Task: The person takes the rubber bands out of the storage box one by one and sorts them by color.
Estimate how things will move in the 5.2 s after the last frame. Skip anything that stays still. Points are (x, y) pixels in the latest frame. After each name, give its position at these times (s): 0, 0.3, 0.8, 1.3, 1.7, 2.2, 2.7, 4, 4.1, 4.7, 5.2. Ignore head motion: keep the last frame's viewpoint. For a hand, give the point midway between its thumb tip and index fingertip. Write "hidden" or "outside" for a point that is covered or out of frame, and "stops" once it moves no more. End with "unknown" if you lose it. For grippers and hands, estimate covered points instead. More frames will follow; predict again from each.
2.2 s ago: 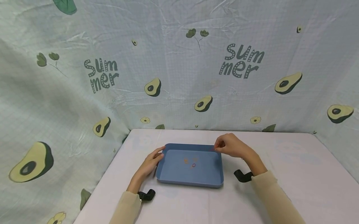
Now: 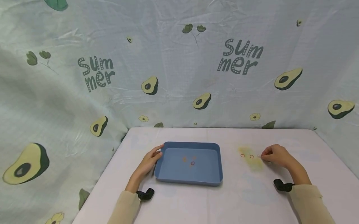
right hand: (260, 158) (260, 158) (261, 159) (262, 158) (262, 158) (262, 157) (263, 157) (258, 150) (257, 150) (251, 151) (241, 152)

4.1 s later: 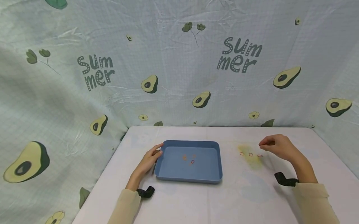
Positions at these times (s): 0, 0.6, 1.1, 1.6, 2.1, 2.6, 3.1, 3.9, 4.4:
right hand: (257, 147) (250, 148) (241, 149) (224, 146) (205, 146) (193, 152) (190, 159) stops

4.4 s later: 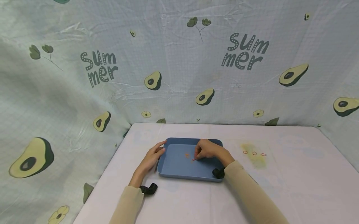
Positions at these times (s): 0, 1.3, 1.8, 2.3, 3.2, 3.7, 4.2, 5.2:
red rubber band: (194, 160) (199, 153) (207, 149) (220, 146) (247, 146) (259, 147) (269, 149) (273, 153)
right hand: (194, 159) (199, 152) (208, 149) (220, 147) (248, 147) (258, 149) (268, 152) (274, 156)

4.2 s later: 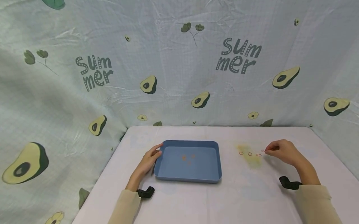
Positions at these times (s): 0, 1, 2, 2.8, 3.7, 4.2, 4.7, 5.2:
right hand: (263, 153) (269, 157) (269, 157) (268, 152) (261, 146) (254, 146) (249, 146) (241, 147)

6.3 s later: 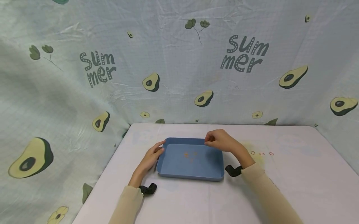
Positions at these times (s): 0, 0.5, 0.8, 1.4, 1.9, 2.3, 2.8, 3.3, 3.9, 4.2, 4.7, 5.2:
orange rubber band: (196, 154) (196, 154) (196, 154) (196, 154) (196, 154) (196, 154) (196, 154) (195, 151) (197, 147) (201, 145) (211, 143) (226, 145)
right hand: (203, 144) (194, 149) (194, 151) (194, 153) (195, 153) (194, 153) (194, 153) (195, 150) (197, 148) (201, 146) (211, 145) (226, 146)

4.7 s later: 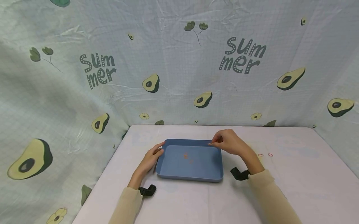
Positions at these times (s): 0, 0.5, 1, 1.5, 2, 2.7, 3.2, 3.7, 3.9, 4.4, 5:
orange rubber band: (210, 144) (225, 146) (237, 151) (243, 156) (244, 161) (244, 162) (244, 161) (244, 160) stops
right hand: (210, 145) (225, 146) (236, 152) (242, 157) (244, 161) (244, 162) (244, 162) (245, 161) (244, 160) (247, 153) (248, 147)

